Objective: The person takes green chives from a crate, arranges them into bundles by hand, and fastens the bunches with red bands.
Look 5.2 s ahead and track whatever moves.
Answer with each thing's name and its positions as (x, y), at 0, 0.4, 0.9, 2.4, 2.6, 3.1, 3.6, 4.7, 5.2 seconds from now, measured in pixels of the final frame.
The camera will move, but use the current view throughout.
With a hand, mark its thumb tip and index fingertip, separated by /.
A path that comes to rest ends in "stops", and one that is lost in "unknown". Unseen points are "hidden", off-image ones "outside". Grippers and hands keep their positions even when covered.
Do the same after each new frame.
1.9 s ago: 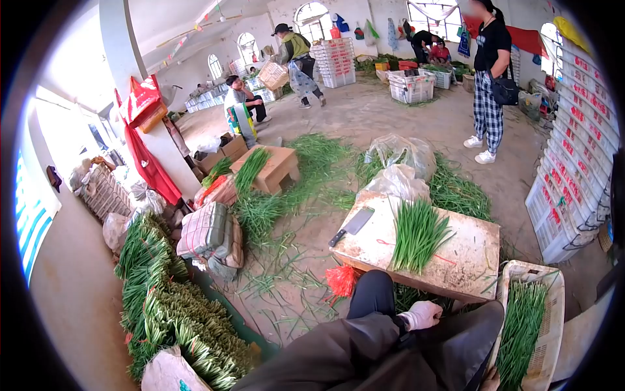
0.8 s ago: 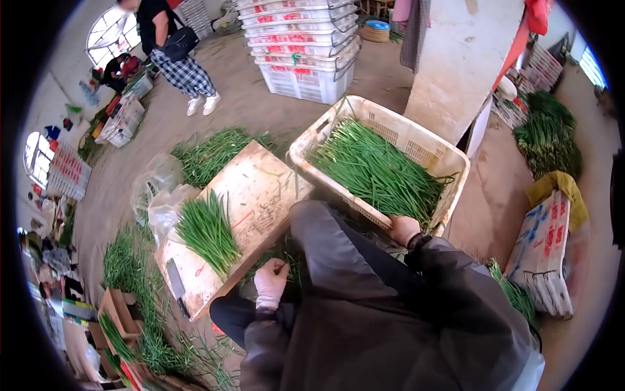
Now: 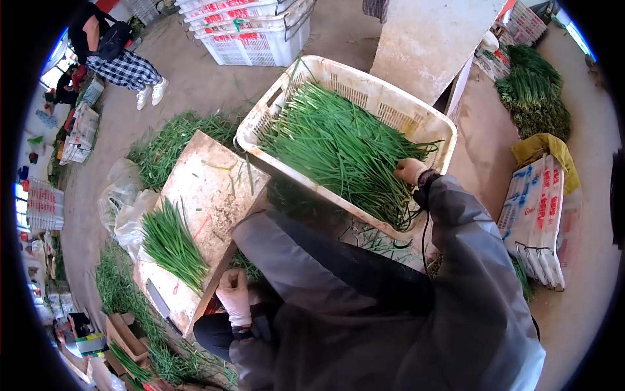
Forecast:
left hand: (241, 272)/(240, 272) (244, 271)/(243, 270) (247, 267)/(245, 266) (244, 270)/(242, 268) (244, 270)/(242, 268) (247, 270)/(244, 267) stops
right hand: (394, 173)/(398, 170) (387, 149)/(387, 147) (361, 142)/(360, 135) (391, 207)/(398, 177) (389, 201)/(398, 181) (393, 204)/(396, 181) (396, 204)/(393, 175) (395, 189)/(394, 161) (403, 175)/(399, 166)

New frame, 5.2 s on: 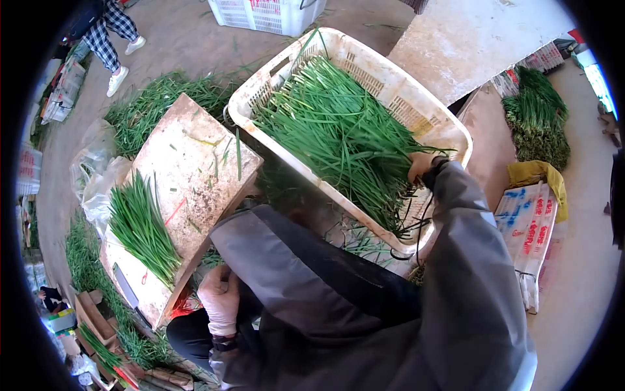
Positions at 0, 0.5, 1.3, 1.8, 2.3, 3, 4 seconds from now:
handful of long green chives: (376, 129) (376, 134) (409, 108) (407, 59) (141, 157) (155, 97) (197, 248)
fan-shaped bunch of green chives: (143, 228) (143, 228) (143, 228) (143, 228) (136, 228) (128, 241) (134, 256)
left hand: (232, 273)/(229, 267) (235, 272)/(231, 269) (225, 283)/(221, 282) (203, 283)/(197, 281) (168, 246)/(164, 233) (163, 263)/(152, 252) (204, 255)/(219, 249)
right hand: (411, 180)/(407, 168) (391, 188)/(403, 157) (462, 126)/(458, 111) (479, 100)/(467, 67) (217, 174)/(201, 144) (207, 129)/(210, 110) (216, 277)/(221, 281)

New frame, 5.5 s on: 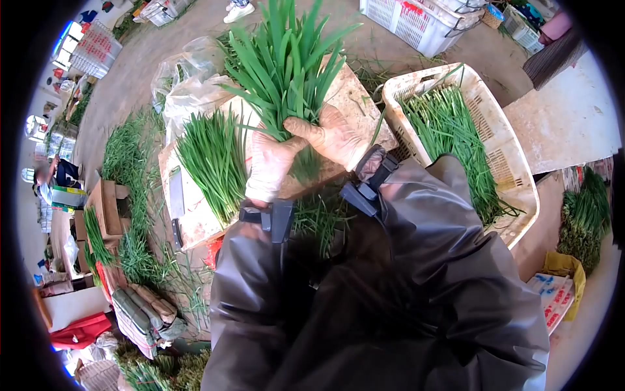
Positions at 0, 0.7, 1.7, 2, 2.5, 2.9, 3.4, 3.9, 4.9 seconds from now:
handful of long green chives: (288, 88) (276, 96) (277, 196) (257, 226) (236, 305) (233, 328) (213, 322) (217, 319) (233, 281)
left hand: (306, 134)/(292, 108) (299, 132)/(291, 114) (286, 194)/(279, 177) (263, 228)/(260, 205) (211, 307)/(197, 293) (213, 334)/(193, 316) (186, 335)/(172, 323) (191, 328)/(180, 317) (191, 283)/(194, 279)
right hand: (285, 127)/(286, 95) (278, 128)/(287, 110) (265, 174)/(289, 147) (266, 190)/(273, 159) (337, 284)/(315, 290) (339, 314)/(321, 314) (317, 284)/(295, 258) (305, 285)/(314, 285) (301, 285)/(282, 233)

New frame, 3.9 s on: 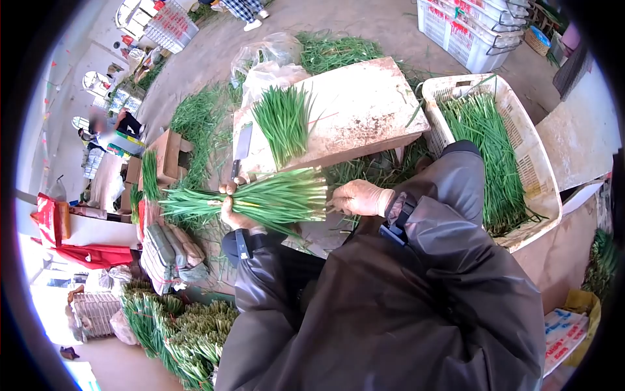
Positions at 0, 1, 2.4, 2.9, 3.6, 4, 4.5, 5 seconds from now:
handful of long green chives: (254, 201) (276, 192) (258, 192) (261, 192) (261, 197) (256, 196) (255, 190) (264, 191)
left hand: (230, 200)/(225, 191) (241, 185)/(245, 181) (242, 188)/(236, 181) (247, 187)/(241, 179) (246, 193)/(241, 184) (238, 191)/(233, 183) (251, 183)/(246, 176) (257, 183)/(251, 174)
right hand: (333, 203)/(340, 209) (330, 212)/(325, 168) (345, 186)/(338, 183) (345, 176)/(342, 170) (345, 191)/(339, 187) (337, 188)/(339, 184) (326, 225)/(323, 209) (327, 183)/(327, 158)

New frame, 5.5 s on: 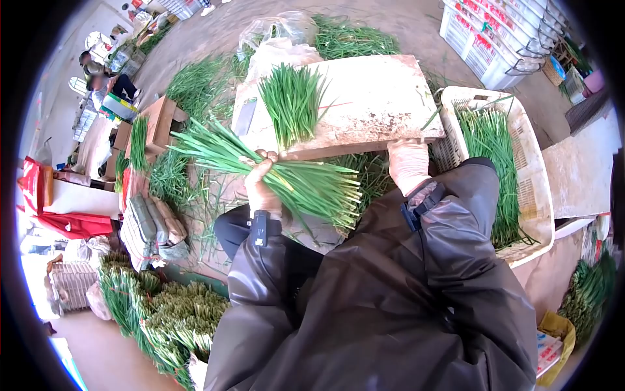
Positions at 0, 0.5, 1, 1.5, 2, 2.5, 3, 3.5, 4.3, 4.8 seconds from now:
handful of long green chives: (275, 176) (281, 174) (287, 173) (307, 172) (296, 176) (298, 176) (294, 180) (293, 179) (279, 183) (281, 182)
left hand: (270, 162)/(264, 153) (281, 159)/(282, 153) (287, 156)/(291, 153) (307, 156)/(315, 154) (295, 159)/(300, 157) (291, 164)/(302, 146) (278, 169)/(295, 146) (273, 164)/(286, 142) (254, 166)/(262, 158) (258, 163)/(264, 158)
right hand: (392, 153)/(395, 149) (336, 194)/(340, 189) (334, 185)/(332, 171) (334, 175)/(335, 175) (381, 154)/(386, 144) (349, 192)/(350, 185) (345, 188)/(344, 191) (350, 173)/(349, 181) (355, 196)/(355, 190) (350, 181)/(352, 187)

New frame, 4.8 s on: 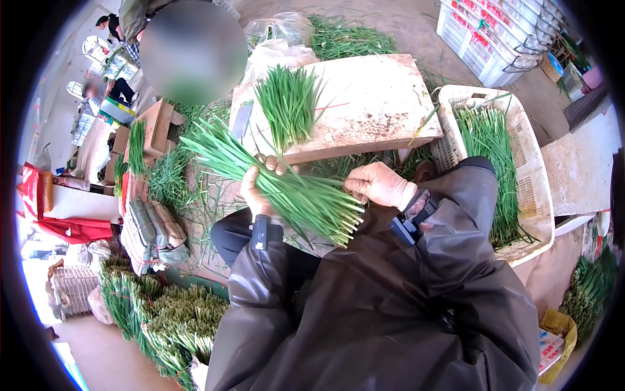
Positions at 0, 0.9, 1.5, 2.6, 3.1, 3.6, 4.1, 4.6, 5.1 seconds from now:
handful of long green chives: (277, 186) (280, 177) (298, 180) (273, 175) (271, 178) (274, 176) (277, 175) (280, 173) (292, 174)
left hand: (254, 167)/(260, 162) (274, 160)/(280, 157) (278, 163)/(297, 135) (251, 158)/(253, 145) (246, 163)/(245, 146) (251, 163)/(259, 156) (265, 162)/(264, 155) (268, 163)/(279, 155) (288, 168)/(300, 154)
right hand: (346, 184)/(348, 190) (325, 213)/(325, 168) (330, 185)/(327, 197) (335, 203)/(339, 196) (375, 156)/(375, 158) (337, 210)/(344, 194) (335, 205)/(333, 198) (341, 180)/(344, 177) (341, 163)/(340, 164)

